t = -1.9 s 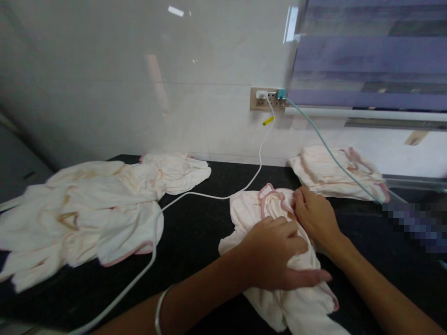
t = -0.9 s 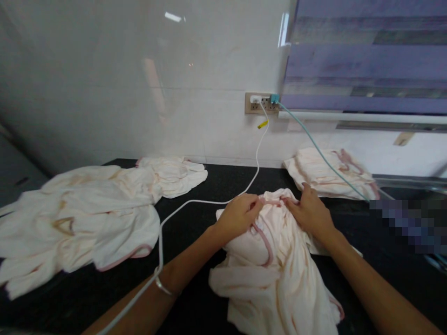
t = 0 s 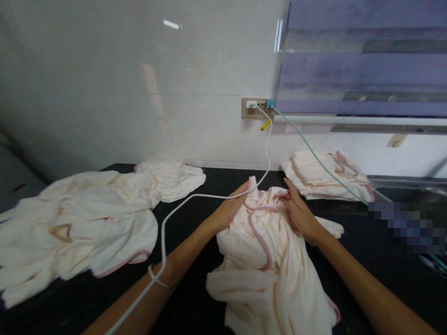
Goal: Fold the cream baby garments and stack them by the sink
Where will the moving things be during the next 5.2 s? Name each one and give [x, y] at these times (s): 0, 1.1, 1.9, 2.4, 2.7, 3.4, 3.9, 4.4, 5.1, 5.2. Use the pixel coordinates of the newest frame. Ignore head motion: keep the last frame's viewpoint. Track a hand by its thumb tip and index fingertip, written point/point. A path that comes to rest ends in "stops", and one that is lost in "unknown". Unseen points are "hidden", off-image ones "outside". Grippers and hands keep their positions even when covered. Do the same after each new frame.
cream baby shirt with pink trim: [272, 259] [267, 257] [268, 258] [267, 258] [268, 259] [277, 263] [267, 268] [251, 250] [266, 264] [265, 262]
left hand: [249, 189]/[255, 182] [216, 182]/[208, 182] [229, 201]/[225, 193] [246, 208]/[247, 195] [260, 230]/[259, 211] [284, 269]/[263, 260] [267, 227]/[267, 212] [239, 208]/[234, 198] [272, 243]/[261, 252] [260, 224]/[252, 222]
right hand: [285, 202]/[285, 180] [318, 197]/[311, 189] [274, 217]/[280, 201] [281, 206]/[284, 200] [278, 217]/[290, 218] [293, 221]/[283, 212] [269, 224]/[260, 199] [263, 268]/[269, 270] [276, 211]/[278, 214] [274, 212]/[274, 209]

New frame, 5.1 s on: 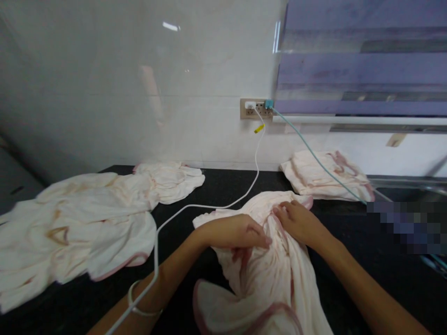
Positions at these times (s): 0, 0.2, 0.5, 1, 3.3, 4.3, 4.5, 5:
cream baby shirt with pink trim: [265, 265] [265, 264] [267, 263] [270, 265] [262, 259] [257, 255] [258, 255] [263, 255]
left hand: [271, 244]/[261, 253] [260, 225]/[252, 223] [254, 227]/[252, 212] [244, 212]/[248, 200] [253, 217]/[252, 202] [234, 209]/[231, 202] [240, 213]/[239, 202] [228, 203]/[221, 192]
right hand: [276, 211]/[277, 214] [274, 213]/[274, 209] [256, 234]/[250, 230] unknown

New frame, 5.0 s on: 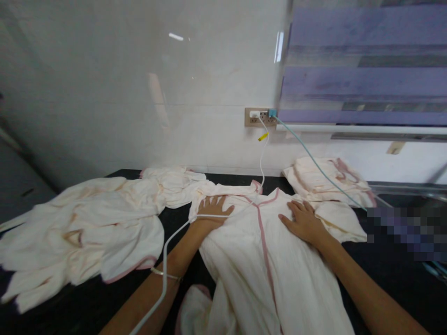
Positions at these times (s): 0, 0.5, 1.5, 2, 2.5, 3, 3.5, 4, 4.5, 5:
cream baby shirt with pink trim: [267, 261] [265, 261] [266, 261] [268, 269] [271, 281] [276, 315] [260, 313] [265, 306] [265, 295] [264, 294]
left hand: [233, 208]/[225, 197] [238, 210]/[233, 200] [251, 221]/[250, 207] [239, 213]/[238, 202] [215, 234]/[212, 233] outside unknown
right hand: [281, 217]/[288, 205] [291, 212]/[296, 204] [271, 223]/[272, 210] [276, 221]/[277, 207] [280, 225]/[280, 207] [265, 291]/[260, 258] [265, 292]/[258, 260] [265, 293]/[259, 260] [266, 286]/[263, 252] [286, 288]/[277, 257]

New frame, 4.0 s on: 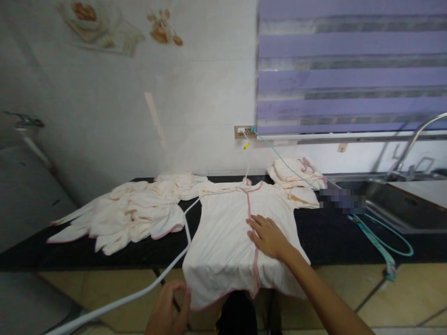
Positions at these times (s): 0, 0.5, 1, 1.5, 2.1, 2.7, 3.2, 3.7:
left hand: [189, 293]/[188, 293] [228, 236]/[225, 224] [223, 240]/[222, 227] [220, 248]/[220, 233] [226, 229]/[222, 217] stops
right hand: [250, 234]/[247, 222] [250, 231]/[250, 218] [262, 232]/[259, 221] [289, 219]/[285, 210] [298, 224]/[298, 220] [287, 218]/[288, 208] [281, 203]/[278, 202] [305, 196]/[305, 191]

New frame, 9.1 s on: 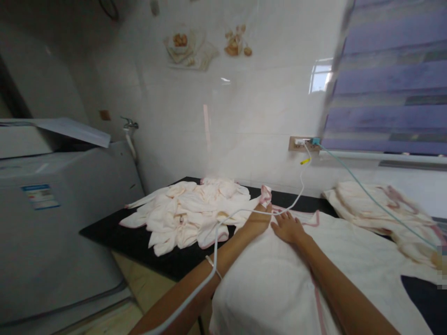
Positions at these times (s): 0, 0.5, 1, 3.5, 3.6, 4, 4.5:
cream baby shirt with pink trim: [307, 272] [307, 276] [310, 277] [308, 286] [312, 286] [312, 283] [307, 285]
right hand: [272, 224]/[273, 214] [302, 195]/[291, 202] unknown

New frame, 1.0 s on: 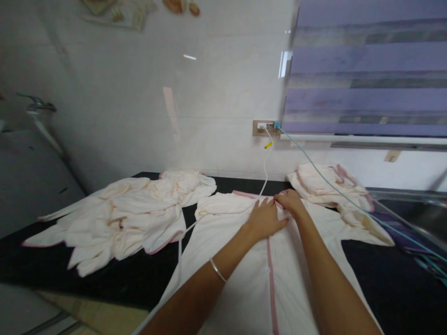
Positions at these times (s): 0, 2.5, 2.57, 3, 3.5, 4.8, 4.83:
left hand: [291, 222]/[282, 202] [246, 211]/[242, 197] [251, 209]/[250, 198] [291, 193]/[308, 211] [271, 193]/[267, 197] unknown

